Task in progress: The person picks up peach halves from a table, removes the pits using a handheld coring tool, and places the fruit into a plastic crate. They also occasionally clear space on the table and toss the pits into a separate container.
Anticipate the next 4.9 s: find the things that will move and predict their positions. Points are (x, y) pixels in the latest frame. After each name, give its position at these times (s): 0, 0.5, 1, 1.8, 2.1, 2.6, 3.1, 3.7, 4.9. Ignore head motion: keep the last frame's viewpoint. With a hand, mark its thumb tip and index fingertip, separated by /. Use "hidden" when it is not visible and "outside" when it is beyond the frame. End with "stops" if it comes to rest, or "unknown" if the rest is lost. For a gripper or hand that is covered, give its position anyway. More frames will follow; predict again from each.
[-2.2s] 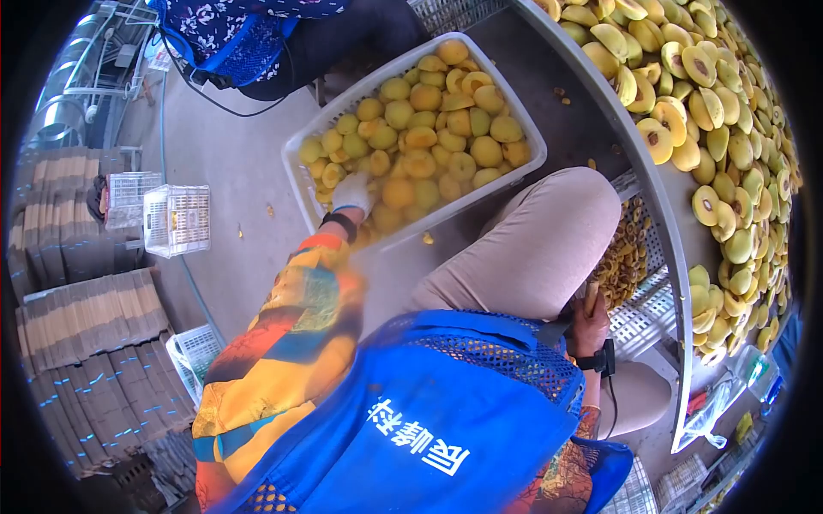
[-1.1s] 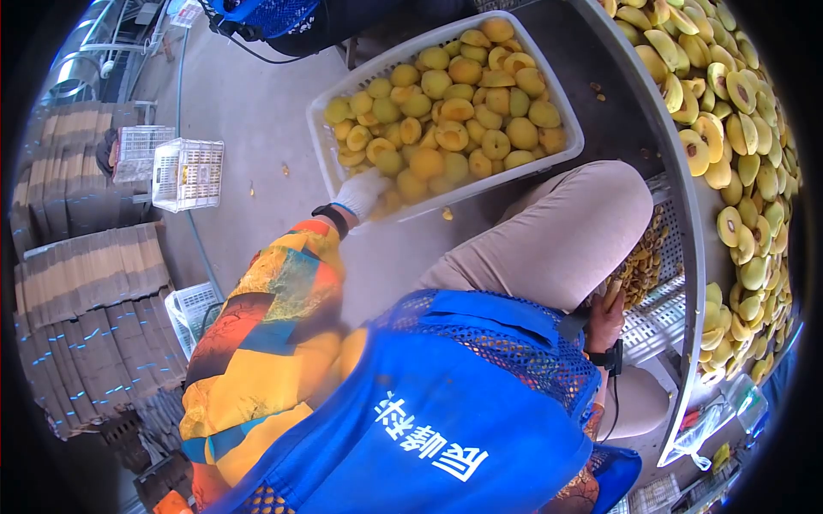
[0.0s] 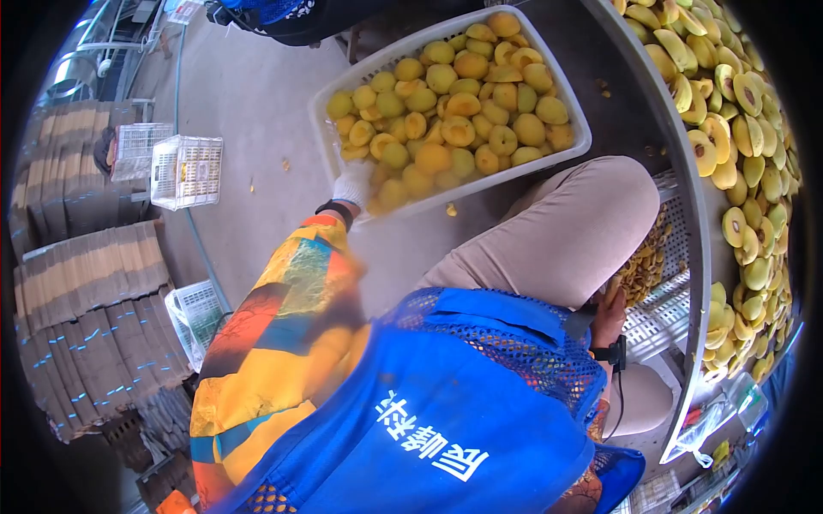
left hand: (375, 181)/(370, 171) (458, 124)/(432, 118) (475, 137)/(468, 118) (463, 171)/(472, 161) (481, 111)/(469, 102) (473, 144)/(459, 133) (457, 144)/(460, 135) (388, 139)/(378, 130) (386, 133)/(383, 131)

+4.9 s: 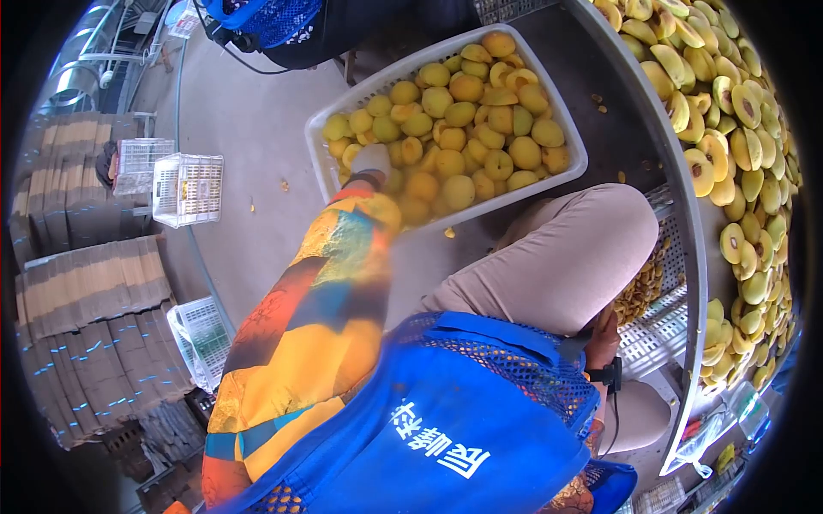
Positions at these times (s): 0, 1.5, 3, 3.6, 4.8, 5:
wooden-handled coring tool: (606, 317) (609, 324) (688, 406) (747, 372) (736, 354) (726, 352)
yellow peach half: hidden hidden hidden (748, 353) (755, 333) (743, 313)
left hand: (383, 157)/(380, 155) (341, 129)/(339, 126) (732, 270)/(737, 238) (775, 336)/(765, 329) (777, 314)/(766, 306) (763, 287)/(756, 285)
right hand: (597, 317)/(610, 307) (598, 330)/(615, 320) (681, 404)/(692, 395) (744, 368)/(747, 347) (728, 348)/(736, 348) (712, 357)/(727, 353)

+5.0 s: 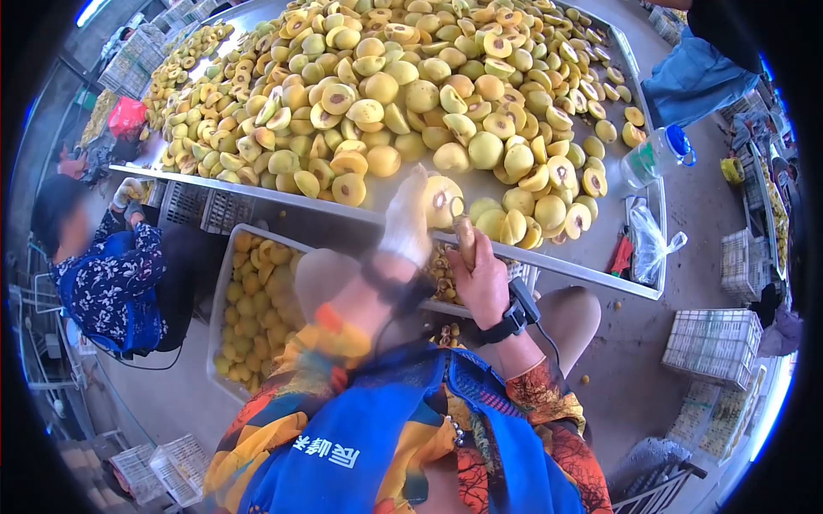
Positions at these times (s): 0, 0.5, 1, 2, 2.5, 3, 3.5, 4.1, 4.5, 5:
wooden-handled coring tool: (463, 234) (456, 234) (450, 239) (450, 223) (436, 238) (436, 244) (426, 257) (427, 262) (423, 264) (427, 275)
yellow peach half: (440, 202) (447, 208) (446, 208) (418, 212) (430, 213) (423, 217) (426, 231) (428, 226) (424, 231) (276, 246)
left hand: (416, 174)/(431, 173) (432, 175)/(450, 181) (454, 176)/(456, 190) (394, 178)/(416, 187) (414, 181)/(428, 187) (417, 171)/(434, 187) (432, 194)/(436, 210) (433, 200)/(438, 202) (430, 200)/(434, 207) (255, 215)/(274, 219)
right hand: (450, 256)/(469, 231) (450, 263)/(460, 250) (441, 265)/(449, 251) (434, 240)/(451, 227) (429, 263)/(441, 252) (425, 270)/(429, 257) (414, 287)/(413, 277) (414, 294)/(409, 279) (414, 295)/(409, 282) (418, 309)/(413, 296)

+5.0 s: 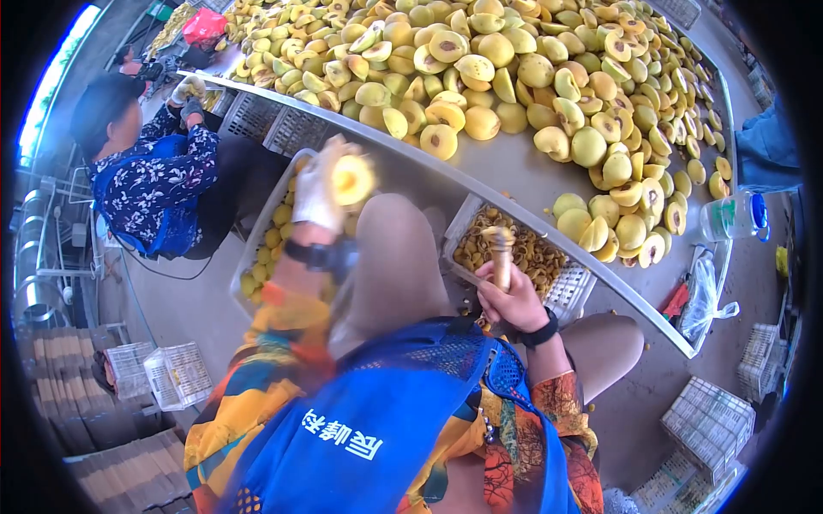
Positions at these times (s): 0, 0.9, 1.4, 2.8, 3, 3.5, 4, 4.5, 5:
wooden-handled coring tool: (502, 257) (508, 242) (552, 204) (532, 215) (509, 231) (494, 245) (493, 249) (477, 277) (488, 265)
yellow peach half: (395, 122) (404, 118) (513, 194) (495, 204) (499, 203) (500, 217) (500, 218) (349, 181) hidden
yellow peach half: (373, 95) (373, 95) (373, 95) (373, 95) (373, 95) (373, 95) (373, 95) (373, 95) (397, 123)
left hand: (336, 140)/(355, 150) (419, 121)/(416, 112) (498, 171)/(509, 161) (482, 171)/(500, 177) (487, 171)/(499, 175) (506, 180)/(512, 195) (506, 179)/(509, 195) (341, 146)/(357, 157) (387, 106)/(379, 82)
right hand: (481, 289)/(480, 274) (494, 262)/(506, 244) (523, 204)/(520, 198) (510, 228)/(531, 215) (497, 251)/(513, 238) (488, 274)/(498, 262) (479, 277)/(477, 266) (478, 291)/(482, 270) (478, 281)/(492, 265)

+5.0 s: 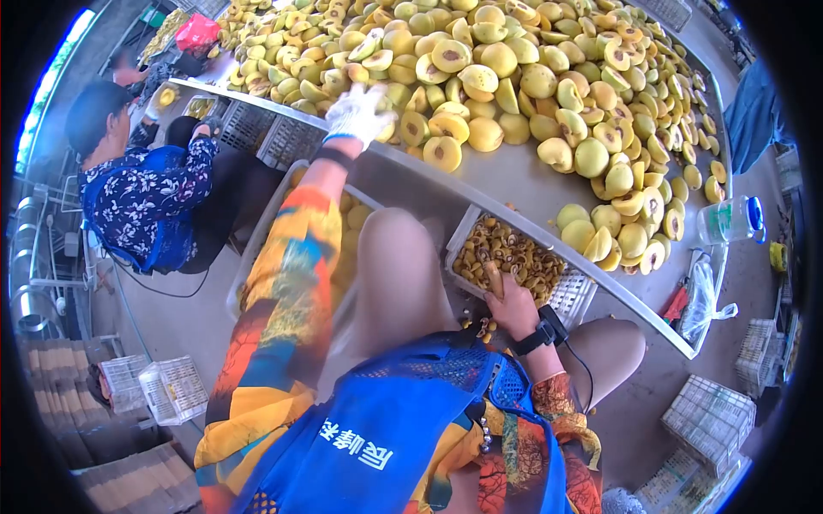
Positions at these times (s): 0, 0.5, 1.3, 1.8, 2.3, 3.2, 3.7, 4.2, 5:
wooden-handled coring tool: (494, 278) (504, 224) (522, 232) (554, 214) (512, 254) (508, 264) (511, 250) (493, 251) (484, 259)
yellow peach half: (410, 139) (444, 182) (488, 208) (492, 229) (506, 231) (513, 238) (509, 228) (504, 225) (502, 234)
left hand: (390, 117)/(381, 92) (437, 145)/(450, 162) (466, 181)/(489, 185) (477, 197)/(502, 202) (495, 216)/(507, 197) (519, 218)/(523, 216) (522, 188)/(529, 200) (514, 191)/(517, 202) (518, 202)/(518, 210)
right hand: (485, 295)/(498, 277) (471, 243)/(497, 210) (504, 238)/(498, 234) (530, 232)/(553, 210) (500, 274)/(517, 255) (501, 288)/(510, 273) (504, 274)/(511, 260) (485, 273)/(488, 263) (475, 282)/(481, 269)

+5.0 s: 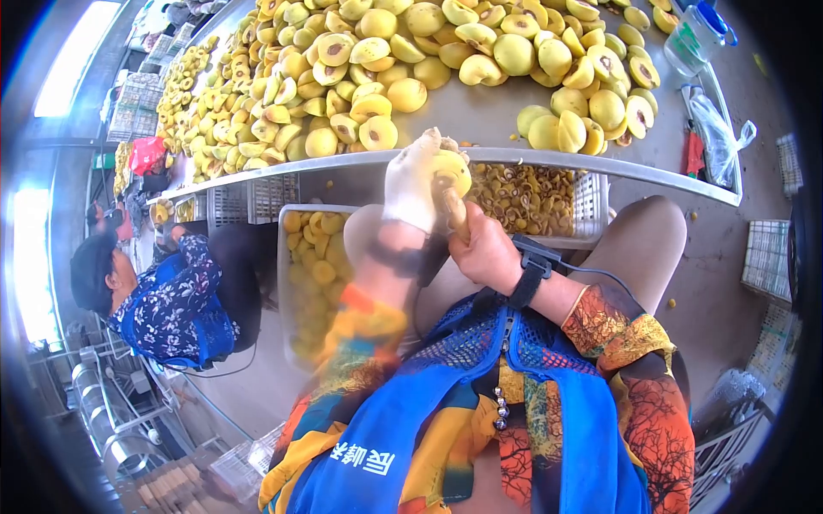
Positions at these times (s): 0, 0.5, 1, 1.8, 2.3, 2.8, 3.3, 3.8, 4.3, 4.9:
wooden-handled coring tool: (453, 208) (451, 212) (455, 215) (451, 212) (454, 217) (446, 218) (436, 223) (487, 201) (406, 205) (424, 237)
yellow peach half: (449, 175) (440, 182) (445, 183) (433, 185) (442, 190) (434, 191) (442, 187) (358, 209) (377, 236) (417, 256)
left hand: (441, 138)/(449, 144) (425, 140)/(444, 154) (423, 137)/(443, 154) (410, 151)/(428, 158) (412, 150)/(434, 161) (410, 151)/(430, 164) (429, 151)/(446, 167) (316, 196)/(351, 188) (359, 220)/(372, 205) (389, 223)/(406, 221)
right hand: (455, 234)/(456, 219) (455, 237)/(456, 218) (450, 245)/(450, 234) (442, 240)/(448, 236) (447, 246)/(450, 241) (441, 250)/(441, 244) (441, 243)/(431, 240) (470, 225)/(475, 214) (393, 224)/(400, 208) (431, 240)/(423, 233)

